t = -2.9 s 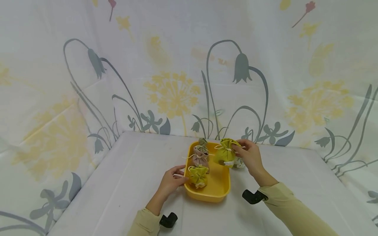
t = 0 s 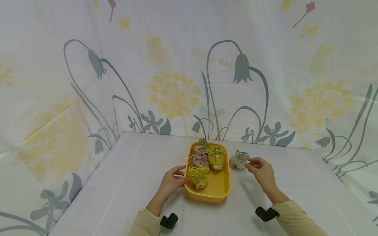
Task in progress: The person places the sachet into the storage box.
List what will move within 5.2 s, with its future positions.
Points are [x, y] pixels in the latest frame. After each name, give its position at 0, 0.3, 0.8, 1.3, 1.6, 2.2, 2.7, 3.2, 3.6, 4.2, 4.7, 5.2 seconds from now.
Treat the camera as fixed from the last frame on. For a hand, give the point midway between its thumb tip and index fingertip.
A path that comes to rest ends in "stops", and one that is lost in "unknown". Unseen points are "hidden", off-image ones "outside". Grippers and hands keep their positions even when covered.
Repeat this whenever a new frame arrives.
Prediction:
pale gray-green sachet: [239, 159] [239, 159] [239, 159] [239, 159] [238, 160] [239, 162] [239, 162] [240, 162] [240, 160] [227, 160] [218, 164] [217, 168]
right hand: [247, 161] [251, 159] [249, 156] [243, 153] [242, 152] [244, 151] [246, 152] [246, 151] [246, 148] [234, 149] [223, 153] [221, 158]

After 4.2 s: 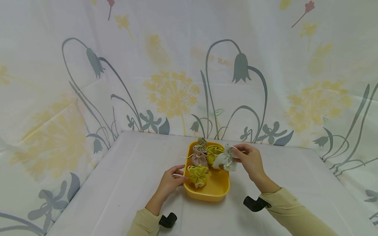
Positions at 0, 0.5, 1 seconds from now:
pale gray-green sachet: [226, 159] [217, 163] [216, 168]
right hand: [233, 148] [222, 152] [220, 158]

